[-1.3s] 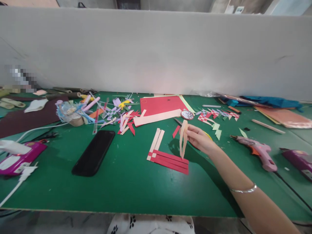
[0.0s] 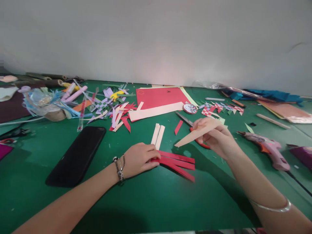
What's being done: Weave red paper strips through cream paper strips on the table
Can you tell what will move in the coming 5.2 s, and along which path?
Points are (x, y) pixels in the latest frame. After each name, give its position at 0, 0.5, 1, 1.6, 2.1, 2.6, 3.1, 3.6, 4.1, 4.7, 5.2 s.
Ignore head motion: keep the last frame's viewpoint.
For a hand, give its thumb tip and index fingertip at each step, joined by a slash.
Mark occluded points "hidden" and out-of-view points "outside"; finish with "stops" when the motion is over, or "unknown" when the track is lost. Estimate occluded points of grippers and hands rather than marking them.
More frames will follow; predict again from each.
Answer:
folded cream paper strip: (196, 135) (187, 154) (187, 156) (198, 164) (197, 159) (188, 159) (184, 162) (188, 163) (191, 171) (163, 193) (175, 195)
red and cream woven paper strips: (168, 160) (168, 159) (166, 161) (169, 161) (168, 161) (168, 162) (171, 165) (172, 165) (175, 162) (173, 164) (173, 164)
left hand: (159, 163)/(159, 161) (159, 164)/(158, 162) (158, 161)/(157, 161) (158, 161)/(158, 161) (158, 163)/(157, 161) (157, 165)/(157, 161) (186, 177)/(178, 167) (177, 175)/(180, 172) (181, 176)/(178, 179) (171, 189)/(171, 197) (163, 161)/(161, 146)
right hand: (204, 128)/(198, 129) (195, 145)/(180, 154) (183, 162)/(174, 165) (197, 171)/(186, 159) (197, 168)/(190, 159) (188, 162)/(177, 166) (186, 162)/(172, 165) (190, 173)/(179, 166) (186, 223)/(172, 215) (199, 174)/(190, 168) (198, 172)/(196, 175)

